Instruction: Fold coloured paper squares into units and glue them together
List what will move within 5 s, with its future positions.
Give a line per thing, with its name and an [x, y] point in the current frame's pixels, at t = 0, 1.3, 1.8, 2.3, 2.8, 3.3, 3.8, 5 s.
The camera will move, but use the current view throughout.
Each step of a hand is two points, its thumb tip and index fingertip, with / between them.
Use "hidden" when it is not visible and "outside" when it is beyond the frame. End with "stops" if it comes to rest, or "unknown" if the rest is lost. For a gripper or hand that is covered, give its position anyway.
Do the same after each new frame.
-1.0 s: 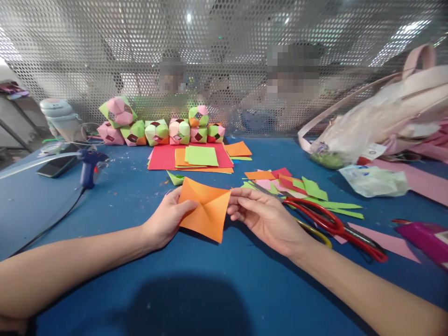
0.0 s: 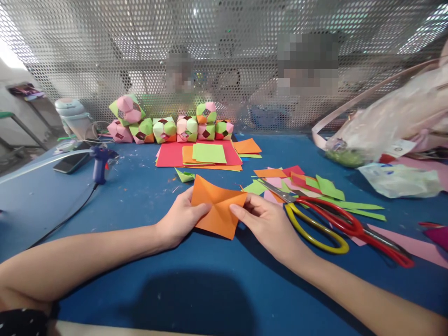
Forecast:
orange origami paper: [217, 205] [229, 231] [230, 234] [228, 233] [225, 233] [224, 233] [224, 234] [225, 239]
left hand: [216, 207]/[217, 196] [222, 222]/[227, 232] [223, 223]/[229, 235] [228, 219]/[227, 228] [222, 212]/[223, 220] [220, 219]/[221, 222] [219, 219]/[223, 224] [221, 220]/[225, 221]
right hand: [232, 206]/[228, 206] [234, 215]/[232, 220] [235, 218]/[232, 224] [235, 214]/[237, 221] [233, 215]/[233, 218] [230, 219]/[232, 222] stops

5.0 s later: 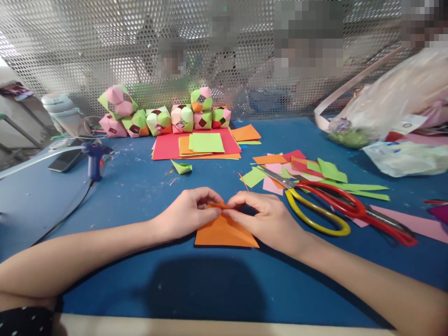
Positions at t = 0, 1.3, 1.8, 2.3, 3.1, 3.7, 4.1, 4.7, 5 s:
orange origami paper: [223, 229] [221, 220] [215, 222] [217, 228] [220, 224] [221, 219] [221, 218] [219, 226] [218, 215]
left hand: [218, 210]/[223, 211] [209, 214]/[224, 208] [223, 217]/[223, 210] [221, 217]/[222, 211] [214, 215]/[221, 208] [214, 209]/[225, 208] [214, 204]/[226, 203] [218, 209]/[223, 215] [214, 202]/[217, 207]
right hand: [228, 210]/[230, 214] [239, 222]/[224, 221] [232, 230]/[227, 228] [235, 226]/[221, 225] [232, 211]/[227, 215] [233, 207]/[230, 208] [233, 205]/[229, 205] [230, 210]/[225, 208] [230, 207]/[229, 201]

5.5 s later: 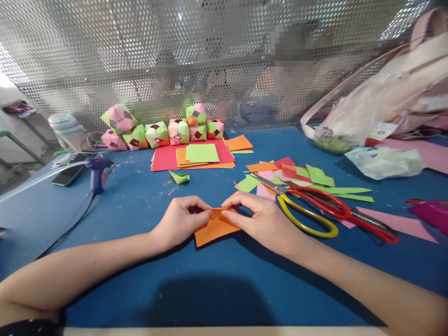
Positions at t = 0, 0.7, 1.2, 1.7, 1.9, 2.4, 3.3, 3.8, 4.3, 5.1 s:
orange origami paper: [215, 226] [217, 228] [216, 230] [216, 235] [217, 237] [216, 233] [215, 212] [219, 211] [214, 205] [211, 211]
left hand: [213, 213]/[213, 217] [217, 209]/[227, 208] [215, 210]/[220, 221] [217, 214]/[222, 225] [218, 214]/[222, 225] [216, 214]/[222, 223] [210, 206]/[211, 201] [211, 208]/[213, 202] [206, 202]/[206, 200] [208, 200]/[205, 205]
right hand: [227, 211]/[225, 213] [228, 208]/[226, 217] [226, 207]/[223, 217] [225, 211]/[223, 217] [225, 210]/[225, 221] [225, 208]/[224, 219] [223, 203]/[232, 214] [221, 203]/[233, 212] [214, 198]/[222, 200] [214, 197]/[210, 201]

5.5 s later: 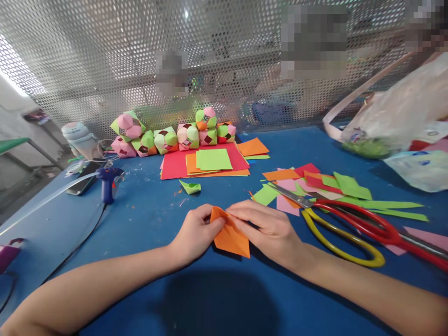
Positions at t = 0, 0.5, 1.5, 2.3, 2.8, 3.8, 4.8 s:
orange origami paper: [230, 235] [230, 236] [234, 235] [234, 238] [232, 234] [238, 236] [235, 220]
left hand: [226, 218]/[223, 225] [225, 218]/[221, 227] [224, 220]/[225, 227] [226, 217]/[232, 214] [223, 213]/[230, 213] [226, 221]/[232, 225] [228, 219]/[221, 218]
right hand: [236, 219]/[225, 217] [238, 220]/[223, 214] [232, 216]/[229, 216] [233, 217]/[229, 219] [232, 218]/[231, 214] [236, 221]/[230, 223] [239, 211]/[232, 200]

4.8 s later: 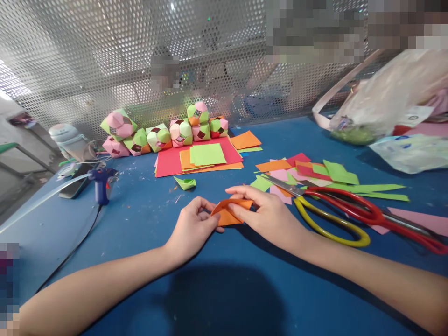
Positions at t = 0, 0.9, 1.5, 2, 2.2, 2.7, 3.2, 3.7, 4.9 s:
orange origami paper: [230, 213] [223, 219] [221, 215] [218, 219] [219, 218] [222, 218] [223, 220] [223, 220] [220, 218]
left hand: [223, 213]/[216, 212] [222, 215]/[218, 216] [220, 214]/[219, 212] [221, 216]/[220, 216] [221, 214]/[221, 214] [222, 212]/[223, 213] [223, 214]/[227, 215] [221, 211]/[224, 221] [215, 204]/[219, 205]
right hand: [233, 204]/[226, 194] [235, 210]/[235, 217] [227, 213]/[227, 207] [231, 223]/[225, 225] [229, 214]/[224, 208] [228, 209]/[224, 209] [228, 210]/[228, 214] [229, 208]/[228, 215] [230, 209]/[225, 213]

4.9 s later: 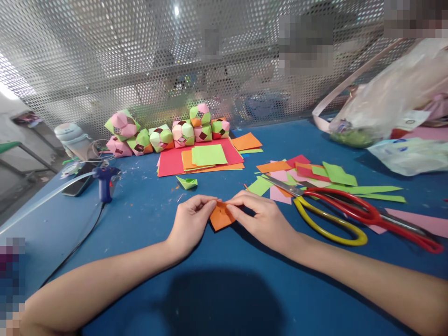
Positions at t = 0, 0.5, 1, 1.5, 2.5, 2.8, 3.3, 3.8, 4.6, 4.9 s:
orange origami paper: [221, 216] [224, 213] [223, 209] [223, 215] [225, 220] [226, 224] [226, 223] [224, 220] [225, 225] [221, 220]
left hand: [216, 202]/[220, 204] [217, 204]/[217, 208] [215, 202]/[222, 198] [220, 202]/[226, 203] [223, 206]/[227, 208] [224, 208]/[229, 213] [223, 208]/[226, 215] [221, 205]/[226, 203] [222, 207]/[226, 209] [218, 203]/[220, 207]
right hand: [231, 206]/[226, 211] [231, 206]/[226, 204] [232, 202]/[230, 205] [230, 204]/[226, 211] [229, 205]/[227, 212] [229, 206]/[226, 209] [231, 203]/[230, 209] [230, 206]/[231, 214] [229, 209]/[232, 218] [226, 210]/[227, 214]

